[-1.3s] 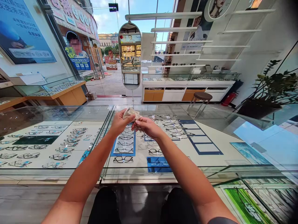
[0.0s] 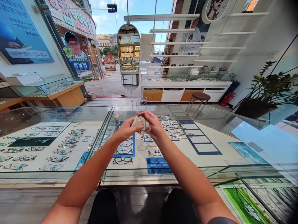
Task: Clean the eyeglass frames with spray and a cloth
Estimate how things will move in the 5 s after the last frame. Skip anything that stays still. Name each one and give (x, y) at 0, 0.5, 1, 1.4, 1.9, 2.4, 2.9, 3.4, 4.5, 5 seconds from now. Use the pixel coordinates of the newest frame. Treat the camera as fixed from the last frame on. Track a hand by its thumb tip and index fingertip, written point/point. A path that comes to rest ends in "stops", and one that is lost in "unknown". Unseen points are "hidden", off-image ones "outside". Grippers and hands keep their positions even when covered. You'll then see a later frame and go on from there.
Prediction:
thin-rimmed eyeglasses: (142, 113) (140, 114) (141, 114) (140, 113) (139, 113) (152, 104) (149, 106) (146, 108) (139, 117) (138, 117)
beige cleaning cloth: (140, 124) (138, 125) (139, 124) (137, 126) (135, 128) (123, 135) (122, 145) stops
left hand: (145, 126)/(144, 123) (142, 119)/(142, 123) (143, 124)/(142, 121) (139, 119)/(141, 122) (138, 117)/(137, 122) (127, 111)/(124, 121) (131, 127)/(134, 124) (135, 122)/(132, 125) (135, 119)/(133, 106) (138, 120)/(132, 109)
right hand: (144, 112)/(143, 115) (141, 115)/(142, 118) (142, 114)/(142, 117) (141, 114)/(141, 117) (139, 115)/(139, 116) (156, 106)/(154, 107) (152, 107)/(150, 110) (149, 109)/(149, 112) (143, 117)/(144, 121) (142, 117)/(143, 120)

